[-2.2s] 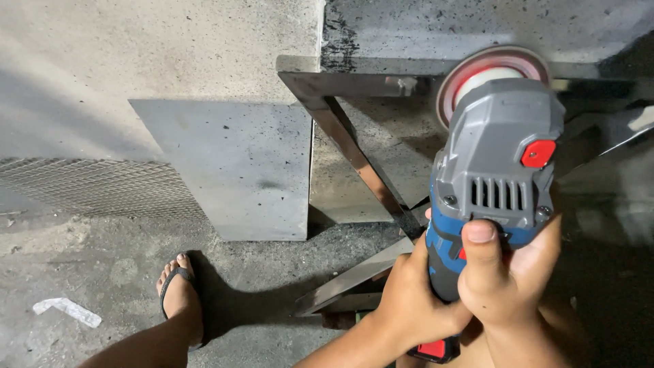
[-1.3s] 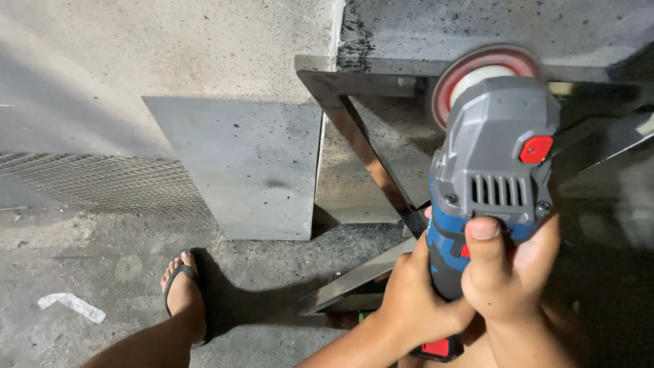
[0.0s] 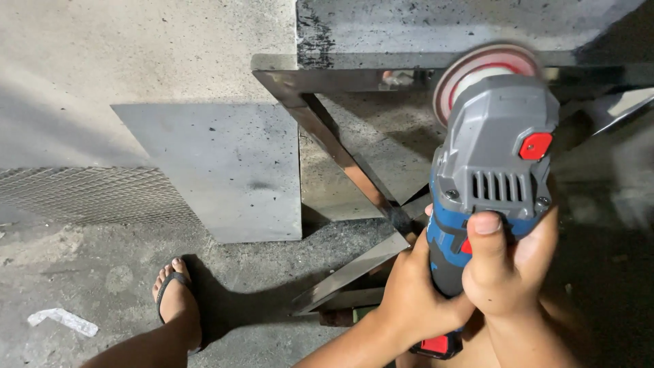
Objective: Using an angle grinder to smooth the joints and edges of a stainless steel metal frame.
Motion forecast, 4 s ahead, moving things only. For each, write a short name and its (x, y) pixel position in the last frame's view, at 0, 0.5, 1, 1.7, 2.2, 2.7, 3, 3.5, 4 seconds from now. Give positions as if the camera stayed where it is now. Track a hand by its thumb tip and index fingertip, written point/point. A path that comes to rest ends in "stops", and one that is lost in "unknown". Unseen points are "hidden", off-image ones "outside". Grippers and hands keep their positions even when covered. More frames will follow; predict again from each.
blue and gray cordless angle grinder: (486, 185) (460, 185) (455, 184) (455, 182) (454, 179) (444, 176) (464, 179) (477, 181) (447, 179)
left hand: (473, 285)/(458, 229) (458, 281)/(441, 225) (456, 279)/(435, 219) (453, 279)/(436, 222) (446, 276)/(430, 220) (447, 273)/(424, 212) (453, 276)/(436, 220) (464, 282)/(449, 224) (453, 274)/(433, 224)
right hand: (481, 218)/(502, 161) (450, 223)/(482, 167) (446, 222)/(473, 159) (447, 217)/(476, 153) (442, 218)/(473, 156) (438, 212)/(465, 147) (454, 217)/(483, 155) (471, 212)/(497, 157) (445, 214)/(466, 147)

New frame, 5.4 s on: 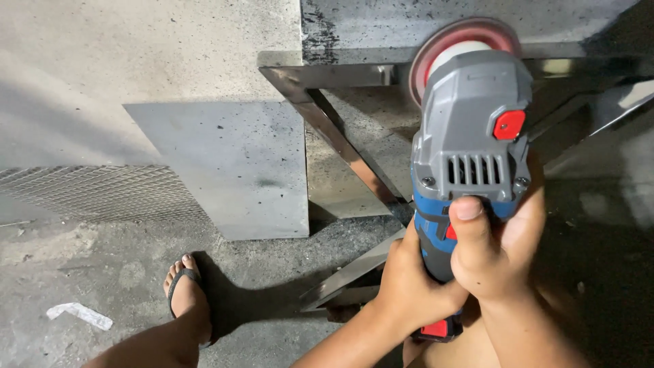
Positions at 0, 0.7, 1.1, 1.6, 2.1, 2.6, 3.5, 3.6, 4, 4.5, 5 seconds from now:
blue and gray cordless angle grinder: (468, 171) (489, 164) (446, 165) (486, 160) (534, 165) (504, 167) (487, 165) (505, 164) (541, 167) (509, 167) (551, 172)
left hand: (468, 269)/(451, 215) (467, 268)/(452, 209) (454, 261)/(432, 215) (470, 261)/(451, 210) (498, 268)/(479, 215) (489, 264)/(471, 210) (484, 262)/(467, 211) (486, 261)/(466, 202) (503, 266)/(482, 222) (494, 264)/(476, 209) (507, 271)/(488, 225)
right hand: (463, 205)/(489, 141) (476, 195)/(512, 131) (442, 199)/(466, 132) (482, 194)/(503, 138) (532, 193)/(550, 148) (504, 197)/(529, 130) (489, 195)/(512, 130) (503, 192)/(532, 126) (540, 191)/(557, 148) (510, 198)/(537, 130) (553, 194)/(564, 158)

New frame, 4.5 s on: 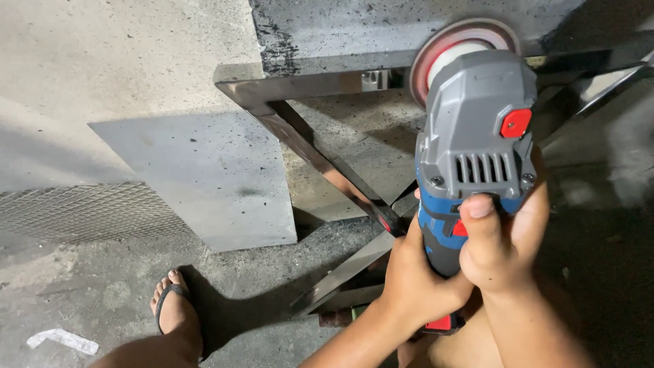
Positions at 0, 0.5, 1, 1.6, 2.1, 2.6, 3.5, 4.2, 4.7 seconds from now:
blue and gray cordless angle grinder: (473, 169) (514, 171) (451, 187) (426, 174) (408, 174) (490, 170) (467, 191) (453, 191) (454, 188)
left hand: (469, 265)/(448, 211) (481, 270)/(462, 226) (465, 270)/(447, 228) (440, 267)/(424, 221) (431, 267)/(407, 223) (466, 293)/(420, 235) (434, 300)/(413, 248) (434, 299)/(413, 238) (432, 298)/(412, 241)
right hand: (472, 201)/(494, 133) (513, 194)/(524, 158) (452, 218)/(481, 152) (424, 205)/(446, 144) (406, 204)/(421, 143) (516, 206)/(494, 147) (410, 224)/(526, 148) (395, 227)/(503, 149) (394, 220)/(508, 144)

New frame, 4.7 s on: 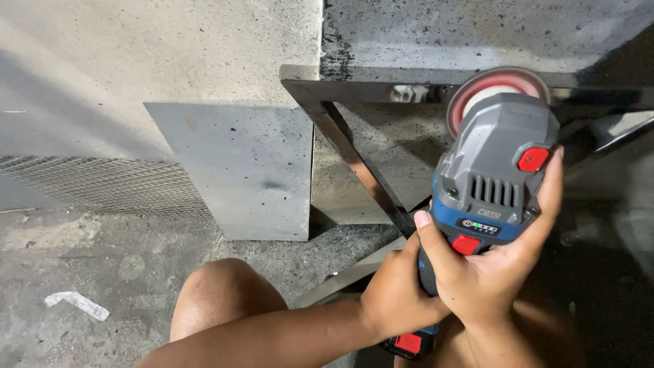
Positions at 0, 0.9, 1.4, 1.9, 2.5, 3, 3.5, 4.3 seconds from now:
blue and gray cordless angle grinder: (487, 196) (442, 183) (444, 186) (427, 187) (436, 190) (425, 189) (449, 188) (459, 191)
left hand: (451, 296)/(436, 242) (431, 289)/(416, 235) (421, 286)/(410, 233) (419, 286)/(407, 237) (423, 291)/(414, 240) (423, 289)/(409, 238) (430, 288)/(417, 235) (440, 290)/(427, 235)
right hand: (429, 219)/(551, 160) (390, 212)/(501, 136) (391, 211)/(496, 143) (379, 218)/(477, 142) (387, 216)/(494, 146) (381, 219)/(478, 139) (396, 215)/(510, 145) (408, 217)/(519, 145)

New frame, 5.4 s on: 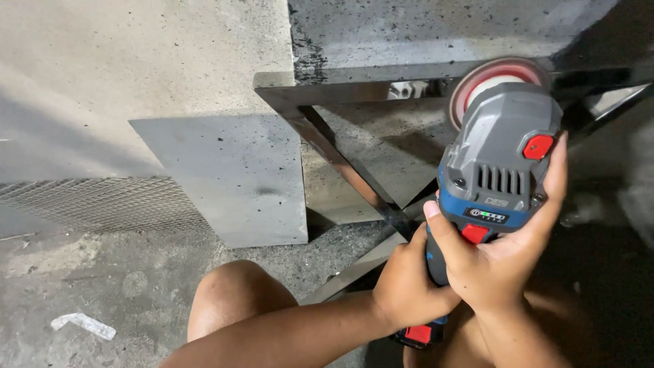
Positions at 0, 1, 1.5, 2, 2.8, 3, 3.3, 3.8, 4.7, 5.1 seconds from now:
blue and gray cordless angle grinder: (490, 186) (389, 202) (422, 229) (451, 253) (392, 267) (387, 257) (390, 234) (383, 200) (356, 196) (329, 195)
right hand: (436, 211)/(553, 146) (352, 250)/(439, 171) unknown

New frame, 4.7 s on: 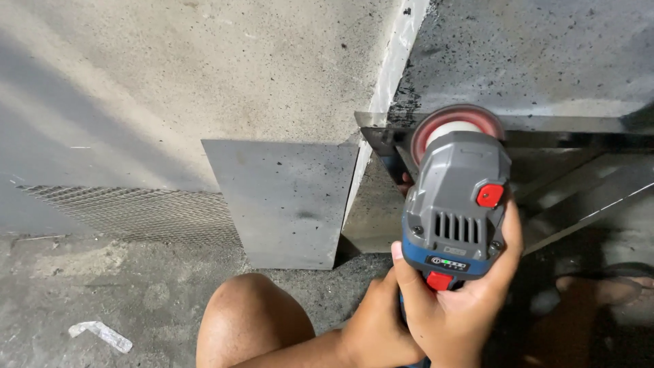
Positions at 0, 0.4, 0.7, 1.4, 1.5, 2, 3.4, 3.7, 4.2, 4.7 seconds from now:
blue and gray cordless angle grinder: (453, 227) (427, 224) (417, 223) (413, 214) (410, 215) (471, 220) (432, 218) (468, 219) (457, 219) (491, 233)
left hand: (432, 330)/(432, 268) (423, 329)/(423, 266) (421, 325)/(419, 269) (419, 318)/(416, 267) (418, 315)/(415, 267) (442, 326)/(436, 265) (430, 314)/(421, 265) (440, 319)/(433, 260) (442, 316)/(438, 261) (446, 323)/(446, 263)
right hand: (400, 257)/(500, 203) (378, 258)/(473, 199) (372, 259)/(462, 195) (367, 251)/(456, 185) (366, 250)/(452, 183) (415, 245)/(521, 195) (384, 249)/(473, 184) (413, 244)/(515, 195) (406, 244)/(509, 192) (435, 252)/(541, 208)

